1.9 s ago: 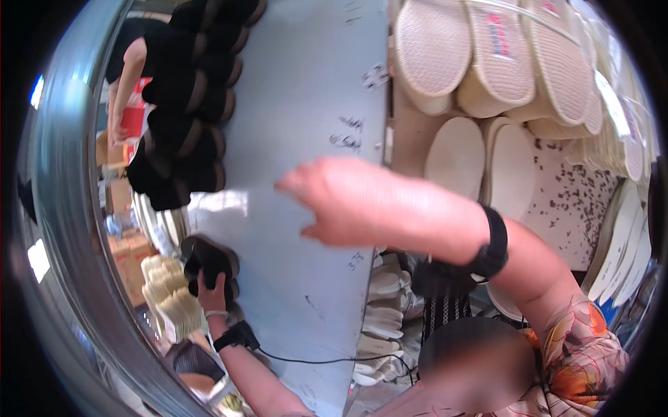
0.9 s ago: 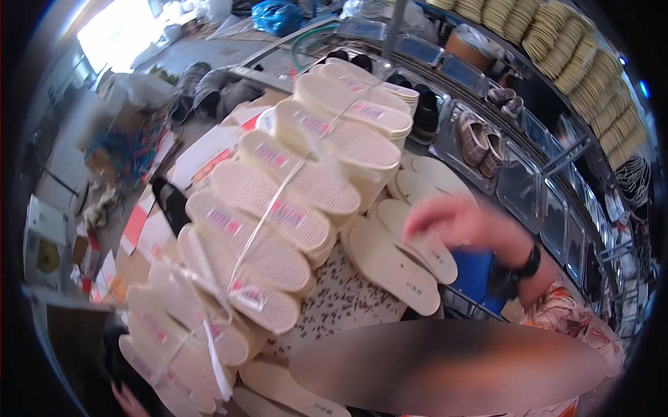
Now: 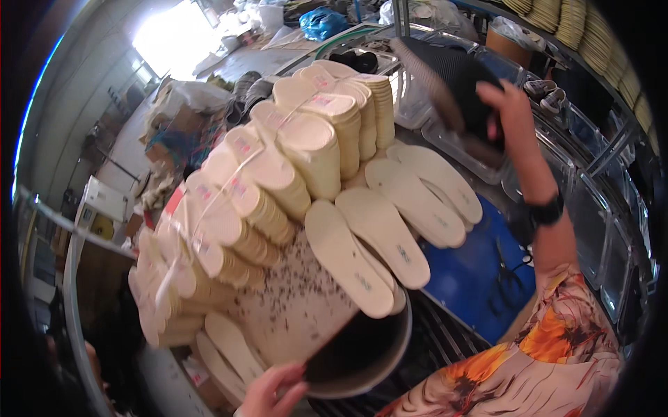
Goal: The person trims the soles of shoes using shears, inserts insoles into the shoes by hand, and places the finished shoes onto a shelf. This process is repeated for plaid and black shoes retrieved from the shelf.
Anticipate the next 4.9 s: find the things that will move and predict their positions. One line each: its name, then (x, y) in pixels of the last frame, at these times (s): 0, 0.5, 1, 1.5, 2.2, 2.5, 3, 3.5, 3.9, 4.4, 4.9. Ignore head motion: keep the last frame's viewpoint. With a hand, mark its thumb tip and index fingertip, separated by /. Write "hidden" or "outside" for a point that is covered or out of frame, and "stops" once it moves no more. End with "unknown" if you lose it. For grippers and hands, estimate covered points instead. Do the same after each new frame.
pair of black slip-on shoes: (454, 96) (325, 370) (320, 360) (339, 405) (320, 402) (307, 404) (283, 411) (318, 379) (336, 364) (331, 360) (331, 369)
black-handled shears: (507, 277) (507, 277) (503, 261) (451, 325) (398, 380) (404, 362) (396, 359) (502, 266) (501, 258) stops
left hand: (295, 383)/(292, 360) (310, 383)/(295, 376) (334, 362)/(323, 367) outside/(316, 410) outside/(308, 409) outside/(297, 412) (316, 414)/(308, 407) (324, 389)/(319, 387) (386, 403)/(353, 387) (384, 372)/(359, 357) (350, 291)/(343, 283)
right hand: (473, 91)/(474, 102) outside/(352, 411) (510, 276)/(519, 257) (457, 341)/(439, 324) (413, 399)/(392, 378) (414, 387)/(401, 368) (410, 382)/(404, 363) (492, 270)/(500, 257) (429, 314)/(433, 300) (412, 279)/(415, 267) (423, 260)/(419, 256)

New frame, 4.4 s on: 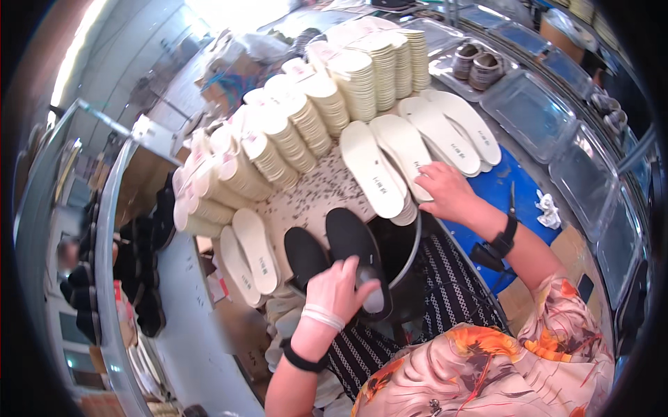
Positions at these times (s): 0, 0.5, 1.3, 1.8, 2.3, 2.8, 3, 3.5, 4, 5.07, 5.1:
pair of black slip-on shoes: (336, 261) (334, 272) (334, 272) (334, 272) (334, 272) (334, 272) (334, 272) (334, 272) (335, 272) (122, 253) (122, 253)
white insole with green print: (371, 169) (375, 170) (329, 266) (326, 279) (322, 332) (335, 306) (331, 291) (340, 290) hidden hidden hidden
white insole with green print: (407, 154) (406, 166) (349, 251) (371, 248) (410, 296) (383, 290) (381, 279) (378, 280) (379, 287) hidden hidden
left hand: (381, 282)/(362, 261) (365, 189)/(361, 184) (358, 304)/(326, 289) (339, 301)/(311, 292) (321, 316)/(328, 326) (339, 298)/(340, 299) (332, 280)/(332, 281) (331, 286)/(327, 273) (353, 279)/(344, 283) (163, 257)/(161, 249) (172, 265)/(171, 256)
right hand: (424, 201)/(427, 190) (435, 185)/(432, 182) (371, 307)/(358, 260) (390, 282)/(385, 253) (396, 305)/(399, 311) (371, 289)/(374, 285) (368, 275)/(370, 275) (369, 276)/(371, 274) (365, 284)/(367, 271) (366, 134)/(363, 131) (393, 94)/(390, 93)

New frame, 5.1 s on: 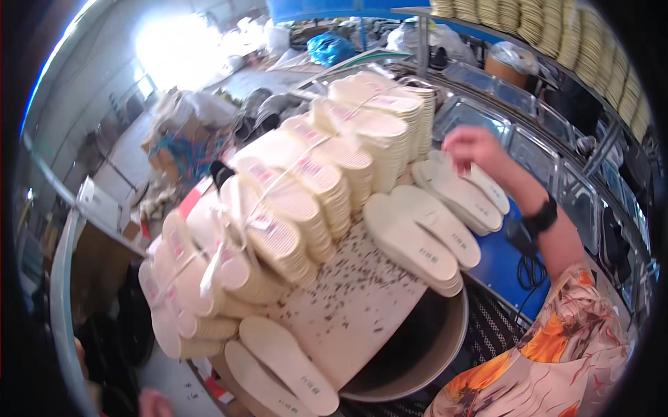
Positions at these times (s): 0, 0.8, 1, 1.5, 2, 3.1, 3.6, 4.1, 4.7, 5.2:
pair of plaid shoes: hidden hidden (438, 76) (490, 184) (410, 353) outside (400, 400) (357, 410) (379, 395) (385, 382)
black-handled shears: (530, 266) (530, 266) (530, 266) (530, 266) (530, 266) (478, 354) (482, 366) (468, 376) (469, 381) (486, 365)
left hand: (188, 408)/(179, 394) (407, 393)/(398, 394) (410, 385)/(405, 385) (423, 354)/(398, 342) (385, 384)/(375, 381) outside outside/(388, 413) (371, 413)/(378, 399) outside/(396, 408) (379, 388)/(381, 378)
right hand: (459, 163)/(452, 161) (433, 96)/(431, 89) (460, 70)/(458, 70) (535, 212)/(543, 215) (486, 336)/(484, 319) (490, 367)/(472, 342) (496, 369)/(482, 353) (480, 380)/(467, 364) (480, 382)/(466, 368) (490, 370)/(479, 355)

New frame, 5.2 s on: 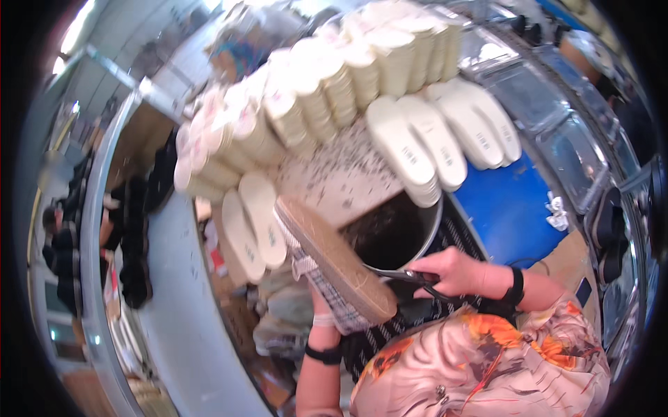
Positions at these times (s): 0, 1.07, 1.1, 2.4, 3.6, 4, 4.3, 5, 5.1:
pair of plaid shoes: (332, 266) (342, 241) stops
black-handled shears: (415, 277) hidden hidden (530, 220) stops
textured insole with pink label: hidden (403, 11) (401, 10) (284, 108) (338, 296) (337, 273) (337, 267) (329, 272) (329, 272)
textured insole with pink label: hidden (417, 15) (413, 14) (459, 253) (423, 270) (423, 281) (432, 278) (423, 278) (406, 288)
left hand: (323, 268)/(330, 260) (431, 38)/(406, 26) (432, 35)/(406, 22) (218, 110)/(216, 102) (345, 328)/(343, 319) (348, 296)/(348, 291) (343, 292)/(339, 283) (388, 288)/(379, 277) (410, 298)/(405, 295)
right hand: (422, 290)/(415, 265) (438, 36)/(431, 25) (434, 36)/(427, 25) (468, 242)/(435, 216) (429, 291)/(424, 274) (448, 279)/(444, 274) (460, 273)/(446, 269) (418, 214)/(406, 191) (393, 232)/(381, 205)

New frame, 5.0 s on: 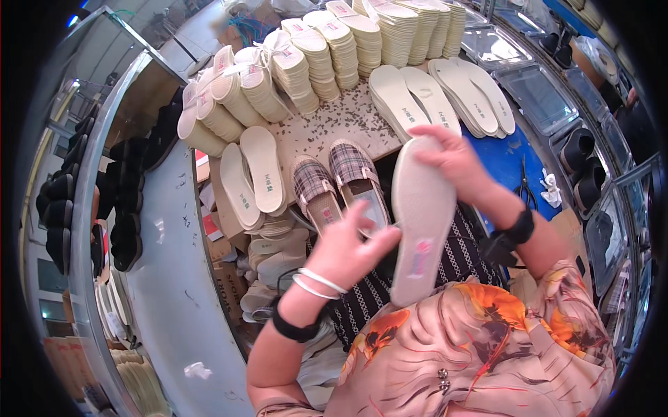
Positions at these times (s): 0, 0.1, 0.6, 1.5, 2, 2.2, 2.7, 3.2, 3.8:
pair of plaid shoes: (339, 190) (339, 190) (339, 190) (342, 193) (342, 234) (233, 358) hidden hidden hidden
pair of black slip-on shoes: (582, 168) (582, 168) (582, 168) (582, 168) (582, 168) (582, 168) (582, 168) (582, 168) (566, 112)
textured insole with pink label: (422, 219) (404, 227) (399, 222) (370, 204) hidden hidden hidden hidden hidden
left hand: (387, 227)/(378, 219) (408, 239)/(403, 240) (361, 218)/(373, 227) (369, 249)/(359, 229) (346, 269)/(326, 279) (255, 411)/(253, 416) outside (267, 309)/(269, 280) (442, 207)/(447, 193)
right hand: (418, 152)/(408, 133) (394, 167)/(383, 142) (440, 240)/(424, 228) (388, 227)/(387, 220) (392, 155)/(389, 148) (372, 176)/(366, 167) (356, 237)/(350, 228) (542, 124)/(545, 115) (548, 122)/(549, 128)

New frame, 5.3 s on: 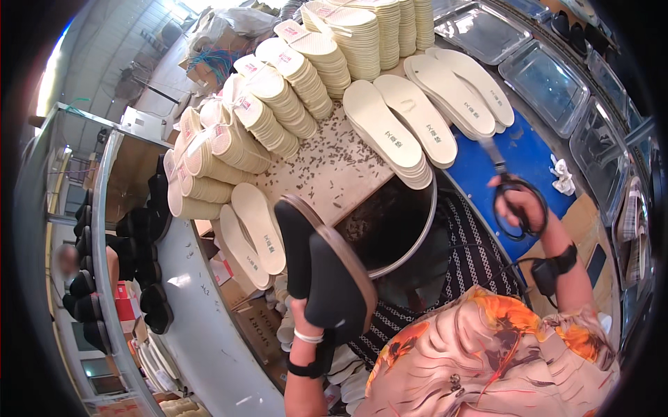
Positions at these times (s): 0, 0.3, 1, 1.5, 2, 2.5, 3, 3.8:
pair of black slip-on shoes: (326, 269) (337, 308) (329, 276) (293, 275) (327, 259) (335, 237) stops
black-handled shears: (509, 188) (396, 236) (416, 246) (520, 174) (526, 189) stops
left hand: (326, 290)/(318, 272) (319, 331)/(314, 311) (313, 307)/(311, 293) (318, 280)/(313, 269) (323, 264)/(321, 255) (430, 225)/(417, 216) (489, 143)/(469, 116) (488, 137)/(467, 120)
right hand: (506, 199)/(491, 186) (417, 261)/(395, 224) (434, 267)/(422, 240) (512, 175)/(518, 173) (418, 254)/(404, 208) (497, 137)/(486, 112) (508, 132)/(497, 107) (503, 119)/(497, 113)

